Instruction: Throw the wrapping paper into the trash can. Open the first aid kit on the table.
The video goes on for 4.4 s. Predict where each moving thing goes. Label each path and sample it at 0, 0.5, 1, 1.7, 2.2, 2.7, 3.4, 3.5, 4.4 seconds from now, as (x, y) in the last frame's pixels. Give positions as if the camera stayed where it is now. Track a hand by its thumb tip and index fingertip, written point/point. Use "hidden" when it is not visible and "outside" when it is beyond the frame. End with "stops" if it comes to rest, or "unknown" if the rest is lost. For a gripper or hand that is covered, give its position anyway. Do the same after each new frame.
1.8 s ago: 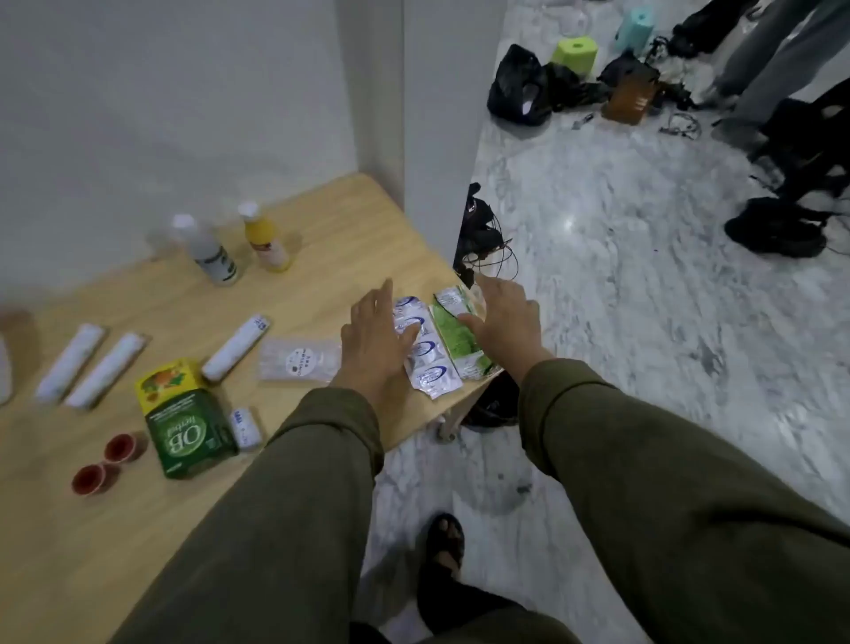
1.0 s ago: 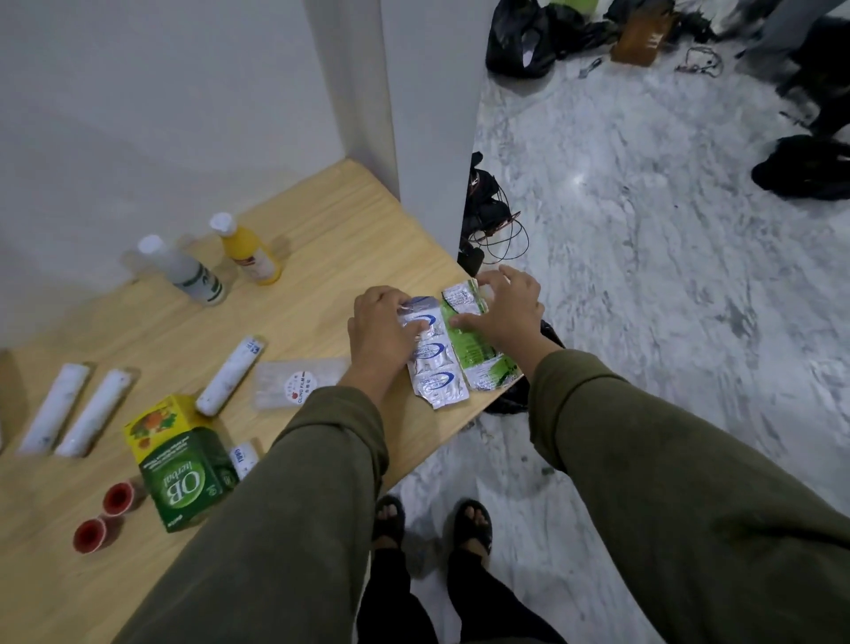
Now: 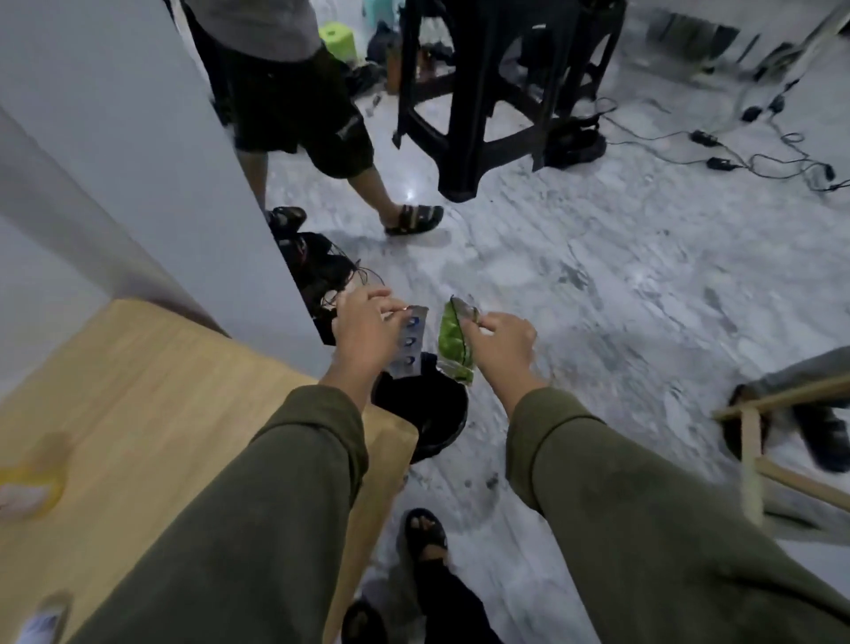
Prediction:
silver and blue foil wrapper: (409, 341) (418, 354) (418, 385) hidden hidden hidden hidden hidden hidden
green foil wrapper: (456, 340) (443, 356) (423, 402) hidden hidden hidden hidden hidden hidden
left hand: (408, 305)/(400, 299) (418, 333)/(412, 323) (407, 322)/(385, 285) (262, 355)/(217, 272) outside unknown
right hand: (459, 316)/(463, 333) (446, 338)/(454, 340) (439, 317)/(456, 305) (334, 334)/(377, 279) outside unknown

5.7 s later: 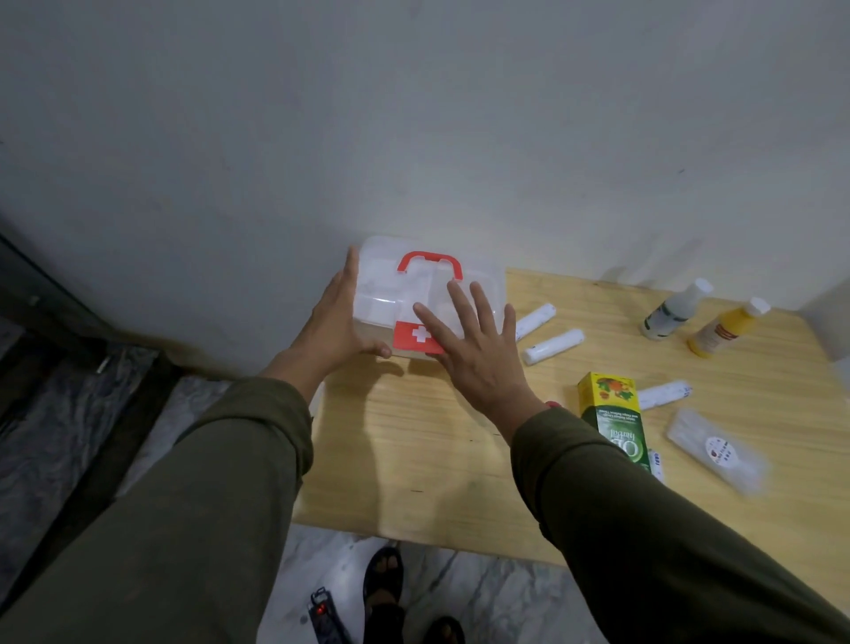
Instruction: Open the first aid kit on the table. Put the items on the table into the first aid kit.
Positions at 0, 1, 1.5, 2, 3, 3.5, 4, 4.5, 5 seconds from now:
green and yellow OB Herbal box: (614, 418) (614, 418) (614, 418) (614, 418) (614, 418) (614, 418) (614, 418) (619, 414) (599, 301)
left hand: (403, 348)/(353, 245) (401, 322)/(365, 244) (400, 333)/(365, 245) (400, 329)/(366, 245) (562, 306)/(535, 209) (649, 352)/(640, 261) (600, 431)/(607, 358) (596, 417)/(594, 360) (505, 327)/(477, 251)
right hand: (432, 352)/(425, 300) (453, 211)/(447, 162) (434, 191)/(454, 134) (436, 195)/(462, 140) (626, 306)/(657, 248) (695, 376)/(743, 326) (612, 464)/(665, 409) (618, 456)/(657, 427) (611, 354)/(641, 316)

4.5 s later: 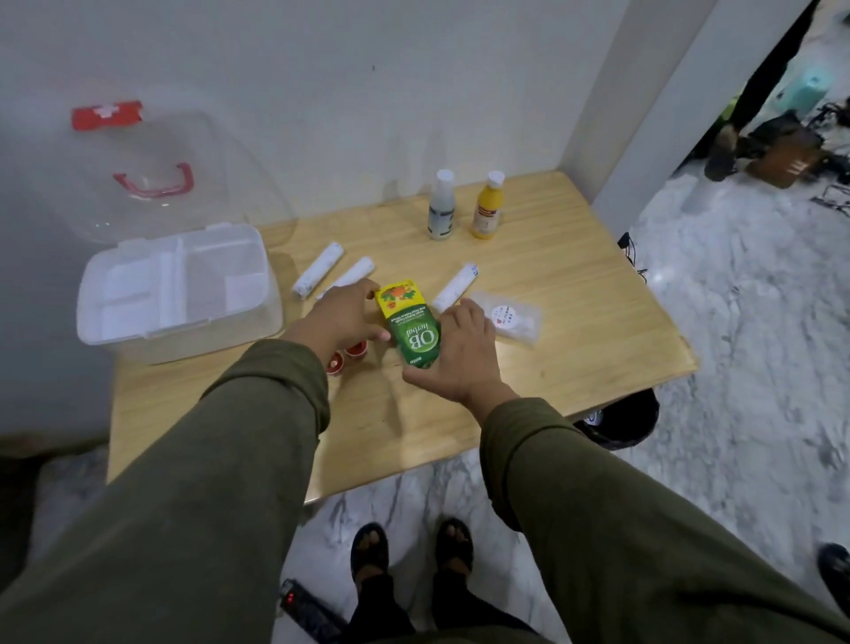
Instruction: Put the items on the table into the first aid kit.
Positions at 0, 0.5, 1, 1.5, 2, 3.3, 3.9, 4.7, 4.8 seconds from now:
green and yellow OB Herbal box: (409, 323) (332, 229) (239, 251) (224, 262) (217, 270) (210, 282) stops
left hand: (390, 334)/(379, 282) (257, 288)/(198, 220) (180, 333)/(114, 258) (185, 335)/(119, 260) (183, 334)/(124, 262) (238, 312)/(183, 237) (391, 356)/(358, 286) (413, 394)/(390, 320) (414, 395)/(390, 321)
right hand: (405, 361)/(442, 320) (350, 276)/(367, 228) (239, 263)/(235, 184) (221, 272)/(191, 207) (218, 281)/(186, 223) (270, 241)/(287, 191) (428, 330)/(450, 271) (503, 336)/(524, 284) (507, 328)/(530, 281)

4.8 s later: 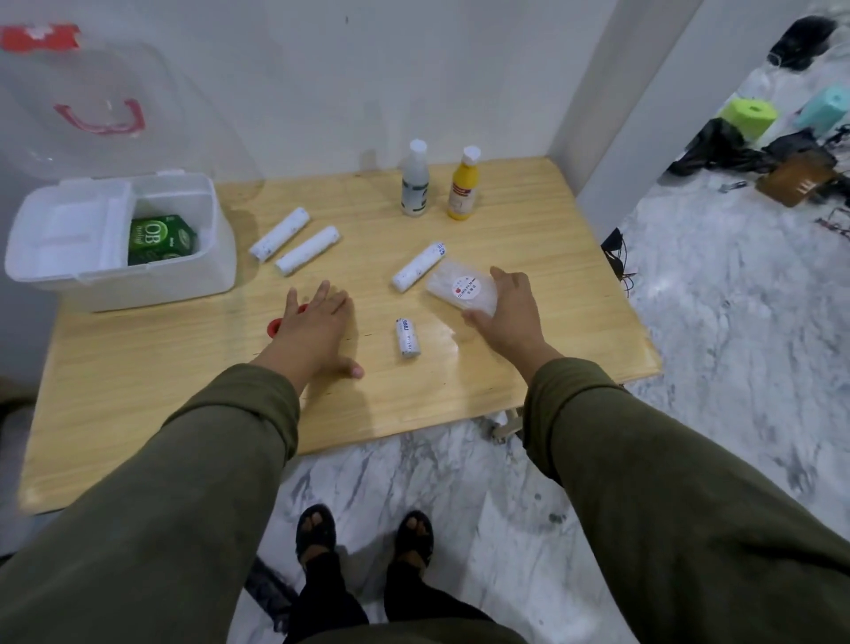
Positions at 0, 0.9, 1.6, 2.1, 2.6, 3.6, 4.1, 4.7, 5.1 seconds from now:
clear plastic packet with round label: (462, 287) (222, 199) (165, 248) (156, 258) hidden hidden (139, 262) (139, 262) hidden
clear bottle with white cap: (416, 179) (416, 179) (416, 179) (416, 179) (416, 179) (416, 179) (417, 181) (416, 180) (340, 147)
yellow bottle with white cap: (464, 185) (464, 185) (464, 185) (464, 185) (464, 185) (461, 185) (460, 185) (457, 185) (392, 143)
left hand: (363, 372)/(348, 295) (130, 276)/(68, 179) (130, 294)/(79, 206) (131, 291)/(80, 206) (132, 289)/(80, 207) (305, 169)/(304, 112) (410, 172)/(419, 141) (414, 156)/(421, 144) (333, 118)/(340, 101)
right hand: (465, 312)/(495, 266) (185, 210)/(224, 131) (130, 268)/(128, 192) (91, 235)/(140, 205) (64, 209)/(134, 192) (404, 174)/(410, 126) (460, 180)/(465, 155) (461, 162)/(460, 151) (389, 115)/(392, 99)

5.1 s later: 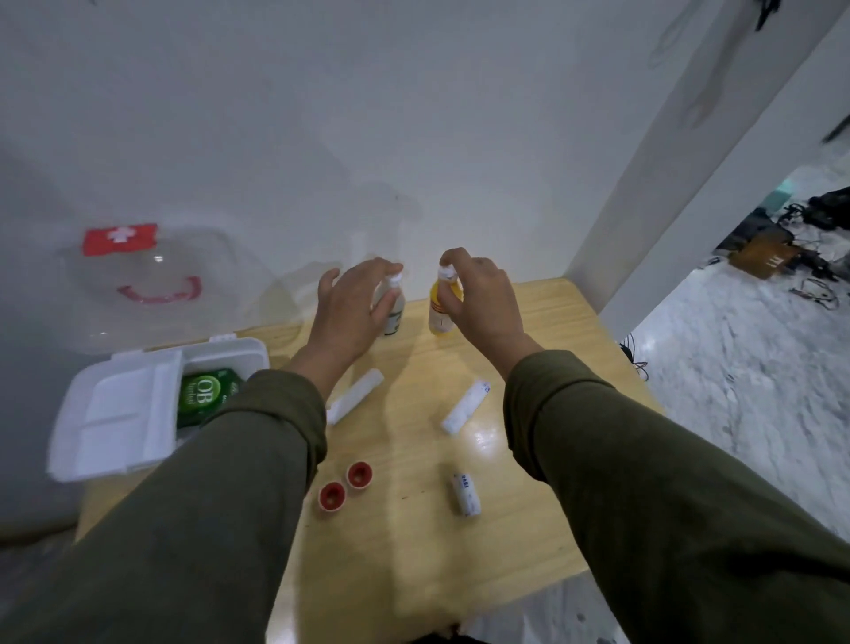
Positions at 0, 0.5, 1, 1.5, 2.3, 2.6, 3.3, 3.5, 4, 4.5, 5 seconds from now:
clear bottle with white cap: (392, 304) (181, 317) (192, 352) (225, 359) (232, 370) (235, 354) stops
yellow bottle with white cap: (444, 300) (237, 326) (216, 384) (234, 397) (242, 398) (245, 389) stops
white bandage roll: (328, 372) (328, 372) (328, 372) (328, 372) (328, 372) (328, 372) (328, 372) (328, 372) (328, 372) (334, 374) (344, 378)
left hand: (391, 286)/(396, 268) (168, 293)/(169, 268) (181, 331)/(184, 308) (216, 343)/(226, 325) (222, 362)/(237, 340) (212, 348)/(227, 320) (363, 343)/(366, 308) (358, 355)/(360, 319) (340, 365)/(342, 328) (339, 365)/(345, 350) (353, 365)/(357, 350)
right hand: (446, 282)/(447, 266) (236, 290)/(241, 265) (217, 355)/(223, 336) (237, 378)/(241, 361) (240, 393)/(241, 362) (255, 387)/(256, 342) (403, 369)/(412, 330) (389, 381)/(395, 341) (365, 384)/(383, 360) (360, 383)/(372, 369) (372, 377)/(381, 366)

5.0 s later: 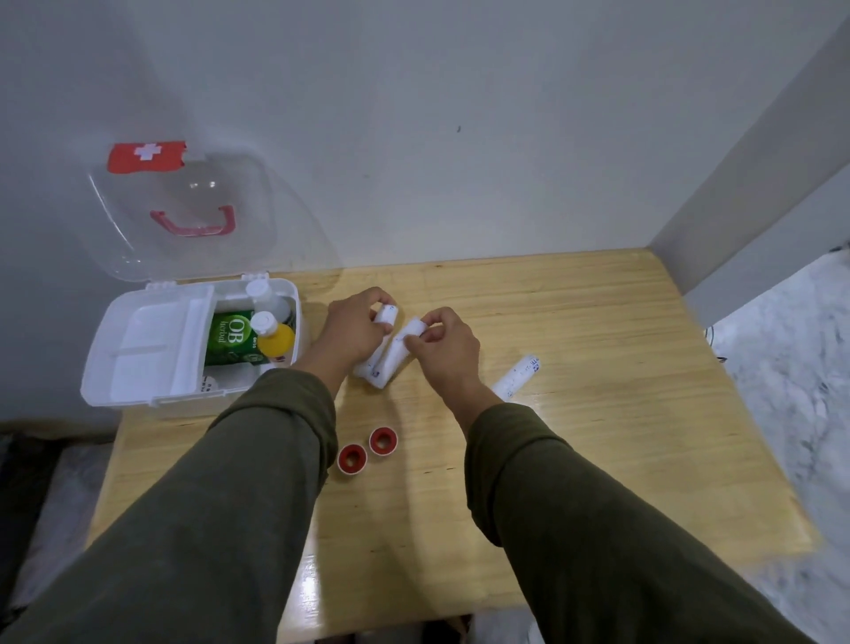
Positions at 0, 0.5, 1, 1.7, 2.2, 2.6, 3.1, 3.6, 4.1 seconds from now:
white bandage roll: (377, 336) (347, 266) (179, 332) (238, 355) (253, 359) (257, 358) (241, 352) (222, 360) (222, 360)
white bandage roll: (396, 353) (402, 288) (229, 334) (261, 357) (270, 362) stops
left hand: (389, 322)/(395, 307) (359, 240)/(367, 216) (185, 319)/(169, 286) (233, 370)/(224, 350) (241, 366)/(252, 357) (244, 374)/(236, 351) (239, 370)/(234, 327) (326, 471)/(298, 419) (370, 479)/(342, 431)
right hand: (408, 339)/(419, 327) (423, 268)/(437, 250) (251, 307)/(257, 288) (266, 363)/(265, 348) (266, 351)/(282, 349) (269, 352)/(282, 338) (315, 363)/(324, 332) (375, 460)/(381, 411) (376, 455)/(380, 423)

